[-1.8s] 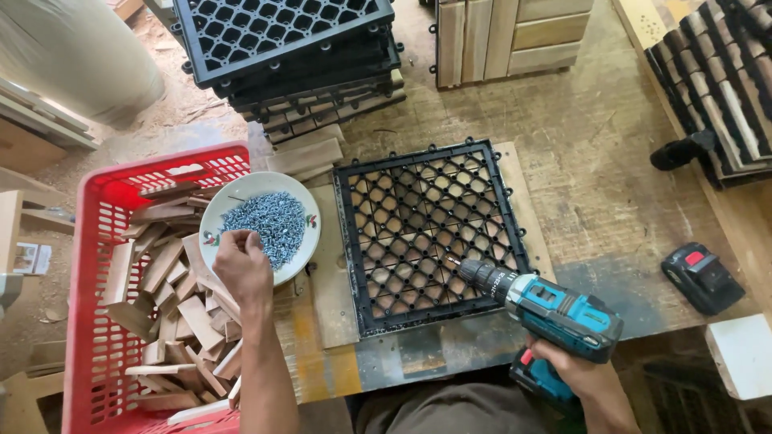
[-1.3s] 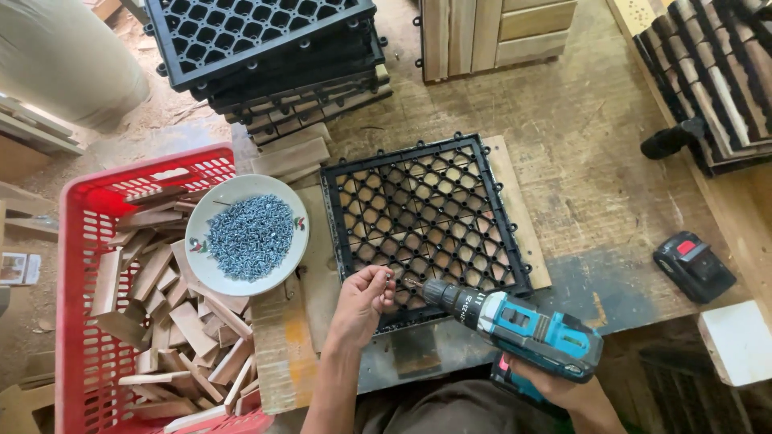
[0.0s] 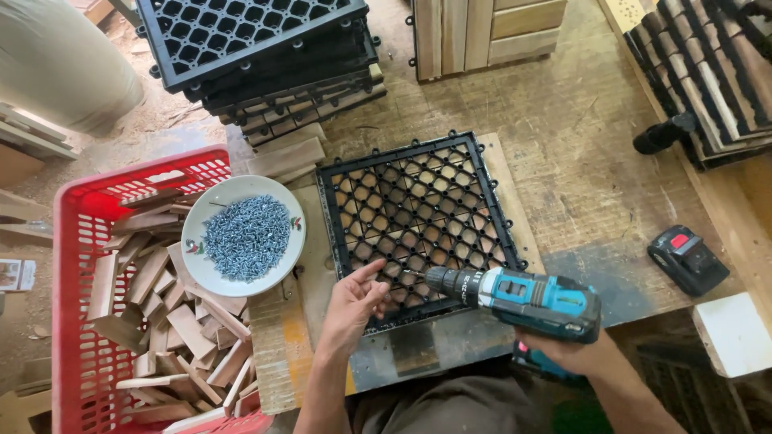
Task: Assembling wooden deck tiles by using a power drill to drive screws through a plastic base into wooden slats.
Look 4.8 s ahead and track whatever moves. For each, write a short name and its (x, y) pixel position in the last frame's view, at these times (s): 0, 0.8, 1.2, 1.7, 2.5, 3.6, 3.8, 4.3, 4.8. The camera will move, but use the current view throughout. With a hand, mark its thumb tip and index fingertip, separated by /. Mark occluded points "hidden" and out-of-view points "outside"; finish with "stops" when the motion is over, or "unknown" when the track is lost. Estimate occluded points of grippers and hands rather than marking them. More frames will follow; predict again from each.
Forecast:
teal cordless drill: (534, 305) (503, 254) (480, 253) (506, 247) (512, 248) (482, 251) (476, 246) (466, 244) (459, 250)
left hand: (388, 285)/(384, 263) (414, 296)/(408, 257) (439, 288)/(438, 236) (425, 290)/(416, 252) (418, 268)/(421, 266) (428, 293)/(423, 236) (440, 287)/(437, 238) (434, 284)/(433, 242) (428, 286)/(430, 244)
right hand: (511, 320)/(502, 312) (512, 292)/(508, 280) (491, 285)/(507, 274) (514, 285)/(501, 268) (505, 283)/(502, 268) (498, 286)/(515, 269) (496, 275)/(508, 266) (482, 271)/(496, 260) (484, 271)/(495, 265)

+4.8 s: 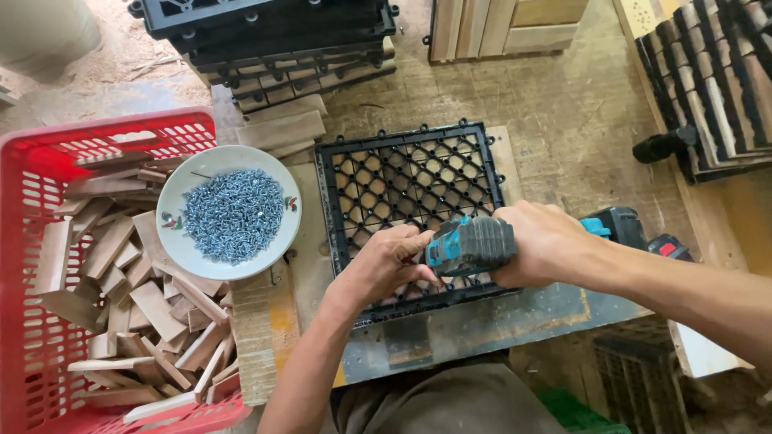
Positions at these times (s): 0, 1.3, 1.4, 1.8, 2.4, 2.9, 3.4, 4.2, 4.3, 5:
teal cordless drill: (475, 247) (535, 258) (553, 276) (533, 322) (498, 329) (489, 330) (482, 360) (417, 229) (410, 229) (383, 231)
left hand: (438, 281)/(441, 238) (352, 261)/(353, 242) (353, 268)/(349, 254) (372, 279)/(364, 287) (358, 287)/(366, 289) (362, 287)/(372, 292) (367, 296)/(375, 307) (382, 273)/(379, 215) (378, 273)/(375, 216) (368, 273)/(364, 216)
right hand: (502, 271)/(511, 265) (536, 287)/(526, 248) (530, 302)/(525, 262) (509, 349)/(513, 301) (479, 359)/(479, 319) (474, 353)/(470, 332) (462, 363)/(459, 343) (416, 265)/(432, 244) (414, 267)/(430, 247) (406, 253)/(418, 246)

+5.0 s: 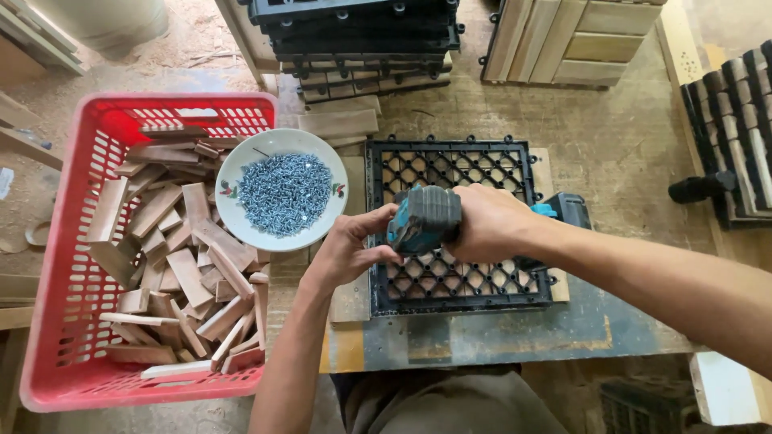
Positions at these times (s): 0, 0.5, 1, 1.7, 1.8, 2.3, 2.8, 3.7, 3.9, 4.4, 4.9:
teal cordless drill: (429, 221) (424, 223) (422, 229) (530, 252) (561, 277) (561, 323) (552, 327) (515, 300) (519, 297) (505, 304) (518, 294)
left hand: (409, 259)/(412, 206) (408, 261)/(411, 209) (401, 265)/(398, 212) (278, 208)/(270, 196) (275, 204)/(272, 204) (283, 201)/(278, 200) (322, 211)/(321, 202) (391, 239)/(398, 252) (385, 233)/(395, 246) (387, 237)/(392, 253) (389, 246)/(395, 252)
right hand: (450, 244)/(461, 240) (455, 246)/(463, 245) (458, 243)/(462, 247) (516, 280)/(518, 240) (540, 298)/(552, 260) (532, 334)/(543, 315) (523, 338)/(544, 325) (495, 322)/(504, 277) (490, 324)/(498, 279) (492, 327)/(499, 284) (499, 322)/(506, 282)

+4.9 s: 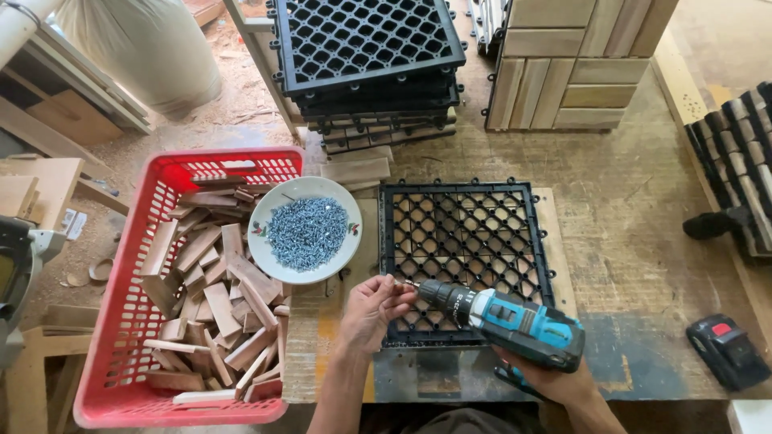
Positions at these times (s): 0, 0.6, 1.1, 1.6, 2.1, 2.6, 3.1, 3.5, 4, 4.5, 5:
teal cordless drill: (525, 329) (519, 332) (514, 290) (450, 236) (437, 233) (430, 234) (427, 240) (448, 248) (564, 251) (600, 257) (617, 255)
left hand: (395, 278)/(401, 284) (398, 282)/(404, 278) (386, 252)/(370, 233) (422, 265)/(420, 209) (414, 267)/(410, 215) (411, 268)/(408, 217) (415, 277)/(407, 221) (415, 281)/(399, 223) (395, 274)/(380, 248) (392, 264)/(378, 241) (390, 255)/(379, 246)
right hand: (506, 356)/(513, 316) (501, 354)/(508, 315) (490, 307)/(496, 282) (447, 259)/(463, 248) (438, 257)/(457, 247) (444, 254)/(457, 249) (449, 258)/(456, 249) (469, 266)/(469, 260) (562, 243)/(566, 216) (616, 276)/(599, 223) (516, 266)/(538, 236)

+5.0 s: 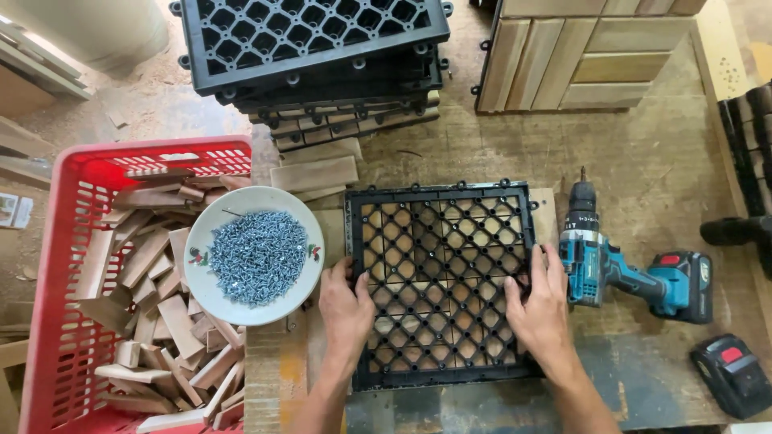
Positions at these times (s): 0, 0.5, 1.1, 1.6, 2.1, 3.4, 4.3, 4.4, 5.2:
black plastic grid tile with wooden slats: (443, 282) (442, 284) (444, 280) (447, 280) (445, 279) (457, 301) (452, 301) (453, 294) (463, 312)
left hand: (363, 274)/(350, 261) (354, 262)/(349, 263) (358, 255)/(351, 256) (354, 251)/(351, 255) (363, 255)/(351, 253) (333, 224)/(349, 240) (332, 203)/(363, 223) (320, 193)/(364, 202) (336, 214)/(363, 193)
right hand: (508, 281)/(534, 246) (508, 259)/(537, 237) (515, 245)/(531, 235) (520, 239)/(532, 231) (516, 234)/(532, 218) (595, 217)/(559, 221) (572, 210)/(553, 203) (532, 210)/(547, 180) (598, 217)/(576, 196)

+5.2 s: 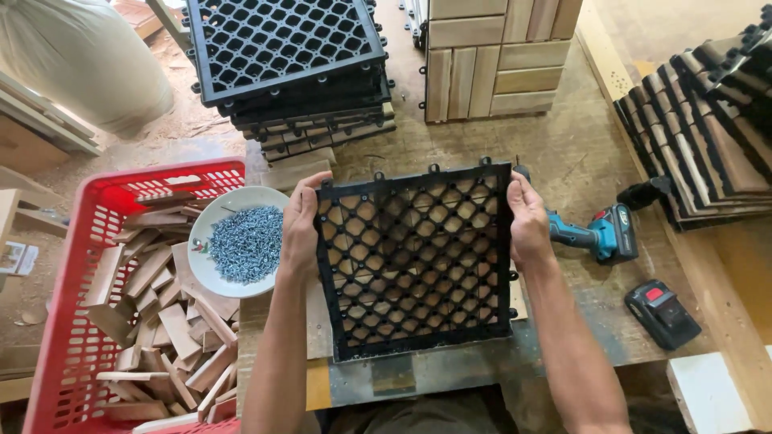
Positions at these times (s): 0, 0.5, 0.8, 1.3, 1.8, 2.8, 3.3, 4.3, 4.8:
left hand: (308, 186)/(329, 172) (338, 257)/(336, 251) (337, 258)/(335, 237) (341, 253)/(337, 242) (341, 256)/(337, 250) (326, 251)/(344, 237) (318, 249)/(343, 237) stops
right hand: (512, 180)/(496, 168) (483, 223)/(500, 187) (438, 250)/(460, 209) (369, 255)/(396, 206) (393, 275)/(409, 225) (392, 312)/(400, 259) (430, 301)/(443, 255) (451, 289)/(477, 244) (467, 322)/(493, 278)

